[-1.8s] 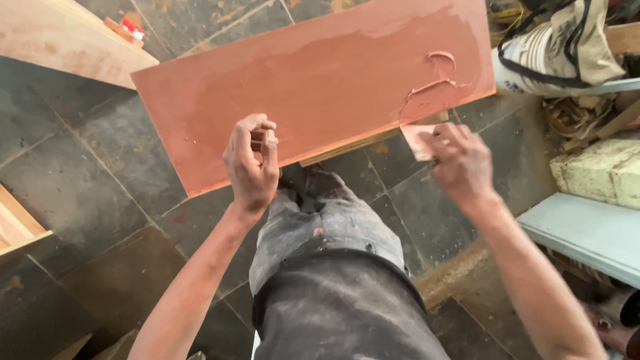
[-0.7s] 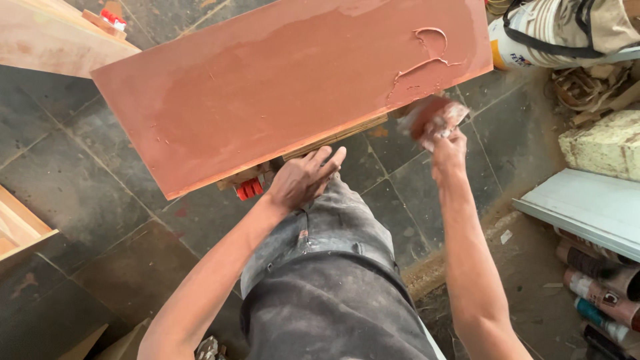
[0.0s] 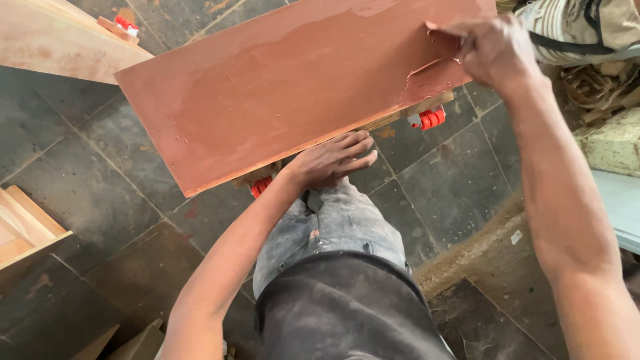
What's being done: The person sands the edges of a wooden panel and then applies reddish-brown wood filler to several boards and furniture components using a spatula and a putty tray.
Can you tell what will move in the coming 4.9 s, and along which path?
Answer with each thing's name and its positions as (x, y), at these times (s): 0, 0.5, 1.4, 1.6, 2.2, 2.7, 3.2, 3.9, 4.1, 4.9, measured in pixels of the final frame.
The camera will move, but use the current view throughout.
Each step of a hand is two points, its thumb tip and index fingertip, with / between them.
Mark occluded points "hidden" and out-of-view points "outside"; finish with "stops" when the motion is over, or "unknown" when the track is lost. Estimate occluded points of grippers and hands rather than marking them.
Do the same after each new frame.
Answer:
flat metal putty spatula: (447, 38) (467, 75) (507, 92) (501, 72) (473, 36) (435, 78) (438, 81) (434, 71) (352, 111) (242, 198)
left hand: (348, 169)/(370, 156) (348, 173)/(373, 154) (345, 174)/(366, 157) (347, 172)/(367, 154) (350, 169)/(368, 150) (356, 173)/(376, 154) (275, 198)/(286, 189) (134, 96)/(133, 78) (127, 83)/(165, 64) (145, 76)/(193, 82)
right hand: (469, 43)/(443, 30) (484, 89)/(466, 67) (516, 92)/(500, 82) (508, 78)/(499, 65) (498, 47)/(484, 35) (446, 99)/(431, 74) (439, 101)/(432, 77) (446, 79)/(432, 58) (375, 131)/(348, 107) (264, 207)/(251, 188)

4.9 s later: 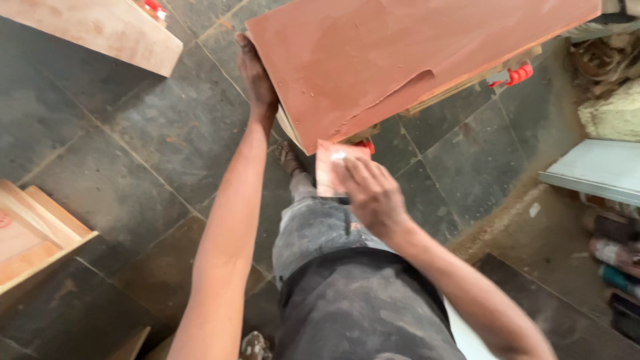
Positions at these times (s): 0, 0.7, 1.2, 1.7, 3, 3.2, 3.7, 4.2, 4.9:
flat metal putty spatula: (339, 167) (308, 156) (349, 86) (297, 156) (584, 25) outside (582, 15) outside (587, 26)
left hand: (239, 34)/(276, 45) (248, 27)/(281, 17) (263, 31)/(260, 3) (263, 25)/(280, 23) (212, 11)/(227, 18) (317, 13)/(313, 10) (494, 114)/(511, 97) (485, 102)/(502, 87) (474, 109)/(492, 94)
right hand: (362, 175)/(350, 155) (330, 170)/(316, 150) (362, 96)/(344, 71) (326, 165)/(292, 144) (574, 38)/(593, 19) outside (608, 18)/(585, 9) outside (591, 36)/(593, 11)

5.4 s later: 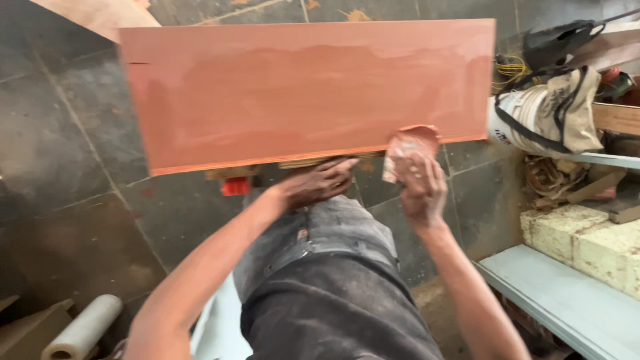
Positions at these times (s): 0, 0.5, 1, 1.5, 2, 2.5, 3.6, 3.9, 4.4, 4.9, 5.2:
flat metal putty spatula: (407, 158) (178, 43) (203, 185) (462, 127) (325, 170) (282, 134) outside outside outside outside outside
left hand: (331, 190)/(347, 180) (241, 201)/(252, 182) (236, 199)/(249, 179) (252, 194)/(274, 181) (256, 194)/(273, 179) (247, 211)/(265, 191) outside outside outside outside outside
right hand: (410, 179)/(400, 159) (208, 57)/(188, 45) (236, 195)/(217, 179) (465, 123)/(468, 126) (347, 186)/(332, 161) (285, 141)/(281, 117) outside outside outside outside outside

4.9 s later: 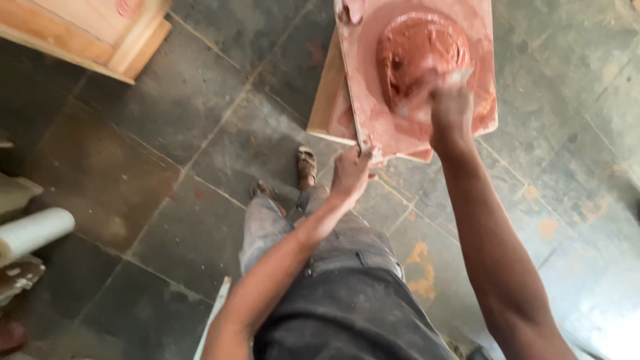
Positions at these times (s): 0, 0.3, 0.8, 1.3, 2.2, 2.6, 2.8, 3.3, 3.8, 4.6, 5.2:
flat metal putty spatula: (432, 90) (439, 107) (507, 111) (522, 101) (429, 139) (420, 127) (390, 111) (409, 168) (414, 142) (402, 107) outside
square putty tray with reddish-brown filler: (418, 65) (419, 68) (418, 69) (418, 72) (421, 67) (419, 65) (418, 65) (417, 67) (419, 62) (354, 44) outside
left hand: (376, 146)/(378, 152) (375, 147)/(378, 154) (370, 147)/(376, 156) (368, 148)/(374, 157) (373, 149)/(378, 152) (373, 150)/(379, 155) (372, 150)/(378, 155) (371, 150)/(377, 152) (377, 154)/(378, 154) (312, 132)/(320, 120) outside
right hand: (436, 94)/(439, 97) (455, 122)/(443, 107) (505, 119)/(498, 120) (526, 101)/(528, 102) (450, 138)/(426, 132) (436, 135)/(417, 124) (418, 128)/(400, 114) (434, 169)/(417, 157) (429, 152)/(418, 138) (415, 128)/(409, 111) outside

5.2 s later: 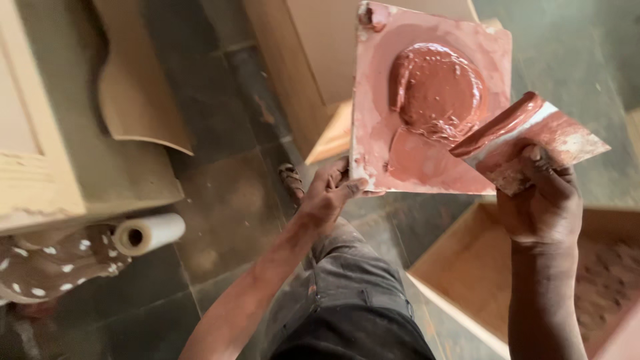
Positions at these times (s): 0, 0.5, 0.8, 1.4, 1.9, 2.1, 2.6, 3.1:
flat metal putty spatula: (530, 143) outside outside outside outside outside outside outside
square putty tray with reddish-brown filler: (432, 103) outside outside outside outside outside outside outside
left hand: (365, 180)/(372, 166) (277, 10)/(294, 12) outside outside outside outside outside outside
right hand: (531, 153)/(528, 144) outside outside outside outside outside outside outside

